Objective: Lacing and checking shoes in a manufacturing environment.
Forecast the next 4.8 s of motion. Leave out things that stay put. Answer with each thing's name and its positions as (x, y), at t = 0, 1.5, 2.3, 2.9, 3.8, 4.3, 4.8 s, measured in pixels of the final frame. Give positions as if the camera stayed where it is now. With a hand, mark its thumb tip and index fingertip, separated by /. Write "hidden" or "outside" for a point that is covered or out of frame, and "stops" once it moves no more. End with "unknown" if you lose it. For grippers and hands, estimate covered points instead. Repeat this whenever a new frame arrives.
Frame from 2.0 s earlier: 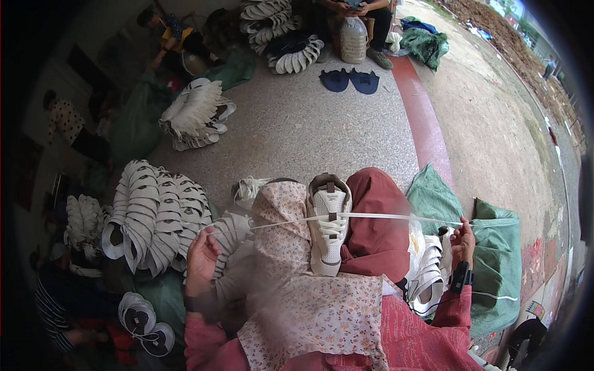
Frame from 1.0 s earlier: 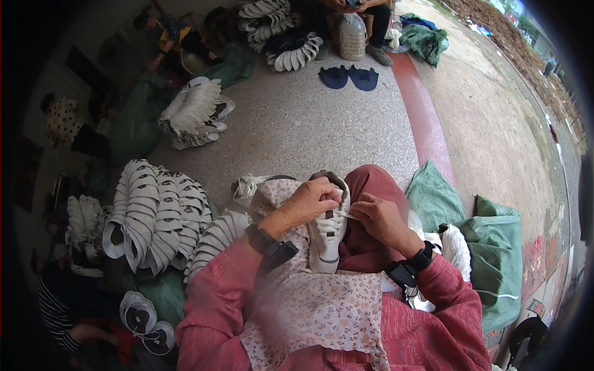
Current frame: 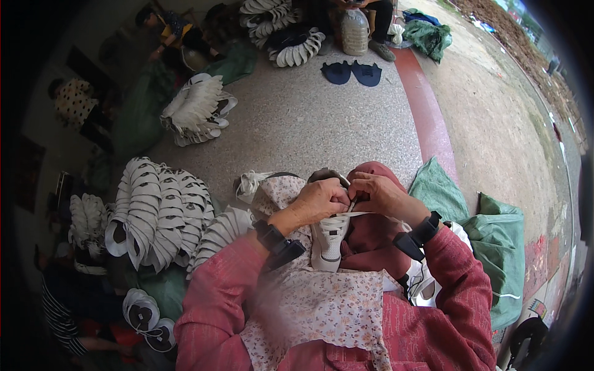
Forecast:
white flat shoelace: (338, 215) (325, 212) (319, 218) (320, 216) (334, 207) (336, 201) (339, 204)
left hand: (344, 209)/(344, 205) (165, 224)/(169, 218) (309, 213)/(305, 211) (309, 210)/(313, 195) (320, 219)/(317, 210) (326, 209)/(328, 199) (350, 199)/(350, 189)
right hand: (358, 209)/(355, 196) (482, 187)/(480, 192) (324, 222)/(322, 216) (331, 203)/(331, 200) (384, 146)/(379, 155) (464, 137)/(454, 134) (362, 216)/(366, 209)

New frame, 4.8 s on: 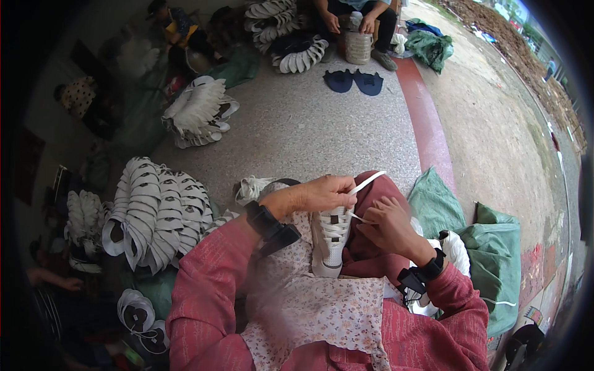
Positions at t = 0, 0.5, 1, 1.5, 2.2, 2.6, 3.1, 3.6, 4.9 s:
white sneaker upper with brown collar: (331, 227) (326, 228) (326, 228) (329, 227) (330, 227) (330, 227) (330, 227) (330, 227) (326, 250)
white flat shoelace: (342, 211) (348, 202) (334, 197) (338, 179) (333, 210) (333, 210) (330, 217) (332, 214) (379, 258)
left hand: (353, 207)/(353, 197) (363, 206)/(360, 212) (358, 157)/(363, 174) (345, 120)/(363, 139) (230, 190)/(245, 186) (225, 197)/(241, 192) (276, 260)/(285, 269) (293, 216)/(298, 213) (401, 235)/(392, 254)
right hand: (363, 224)/(367, 218) (400, 203)/(384, 210) (388, 214)/(382, 221) (324, 226)/(314, 211) (452, 170)/(442, 164) (452, 177)/(444, 176) (464, 180)/(454, 182) (467, 179)/(460, 180) (354, 220)/(340, 213)

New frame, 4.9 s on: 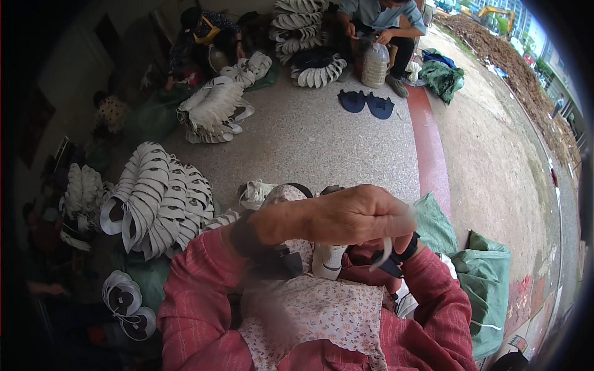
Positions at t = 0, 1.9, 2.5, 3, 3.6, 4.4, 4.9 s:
white sneaker upper with brown collar: (329, 252) (328, 236) stops
white flat shoelace: (384, 252) (343, 230) (344, 231) (346, 233) (345, 233) (349, 234) (336, 218)
left hand: (407, 227)/(397, 247) (347, 219)/(349, 215) (347, 219)/(349, 213) (348, 219)/(349, 214) (349, 221)/(349, 215) (349, 220)/(346, 217) (268, 135)/(264, 135)
right hand: (363, 220)/(351, 214) (370, 224)/(370, 225) (366, 227)/(365, 226) (362, 221)/(360, 222) (363, 221)/(364, 222) (361, 219)/(355, 205) (361, 217)/(356, 207)

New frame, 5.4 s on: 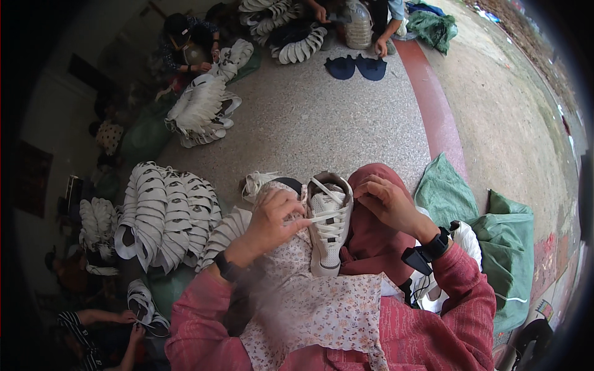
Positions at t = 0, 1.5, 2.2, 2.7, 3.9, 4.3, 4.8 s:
white flat shoelace: (327, 216) (330, 220) (332, 225) (332, 227) (329, 216) (323, 219) (312, 218)
left hand: (305, 222)/(299, 212) (342, 206)/(342, 196) (340, 209)/(341, 201) (340, 208)/(340, 201) (343, 187)/(336, 184) (303, 244)/(313, 252) (315, 227)/(332, 229)
right hand: (364, 201)/(359, 195) (354, 214)/(351, 201) (358, 214)/(356, 204) (359, 218)/(359, 210) (360, 198)/(352, 190) (340, 205)/(346, 192) (339, 198)/(345, 190)

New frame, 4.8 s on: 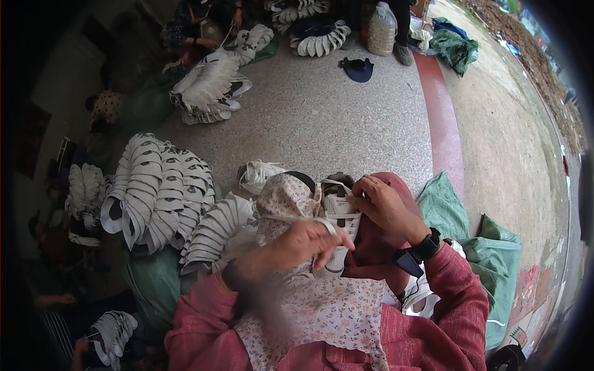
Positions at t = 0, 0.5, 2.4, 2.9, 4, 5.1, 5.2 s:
white flat shoelace: (329, 221) (343, 210) (331, 218) (335, 218) (332, 219) (346, 213) (346, 213)
left hand: (332, 231)/(347, 234) (204, 169)/(216, 169) (319, 207)/(318, 207) (322, 210)/(321, 212) (327, 209)/(327, 189) (337, 222)/(332, 213) (336, 218)/(332, 212)
right hand: (353, 203)/(359, 195) (438, 188)/(433, 187) (337, 209)/(332, 203) (340, 213)/(334, 207) (340, 210)/(339, 207) (379, 166)/(365, 173) (379, 167)/(370, 173)

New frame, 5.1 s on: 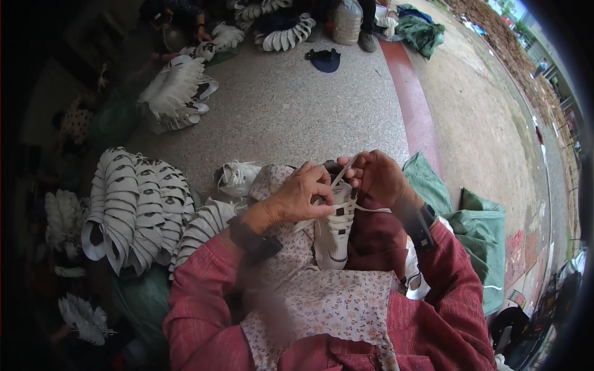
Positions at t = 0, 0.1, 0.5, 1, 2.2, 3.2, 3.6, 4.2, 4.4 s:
left hand: (333, 212)/(327, 204) (332, 209)/(327, 203) (331, 218)/(325, 208) (330, 201)/(326, 195) (327, 203)/(329, 193) (318, 211)/(320, 196) (319, 212)/(316, 204) (321, 215)/(320, 204) (319, 210)/(318, 200)
right hand: (368, 152)/(355, 160) (367, 153)/(360, 160) (383, 149)/(375, 152) (377, 158)/(367, 152) (364, 217)/(370, 213) (402, 155)/(406, 136) (359, 205)/(358, 200) (362, 210)/(362, 205) (365, 212)/(365, 206)

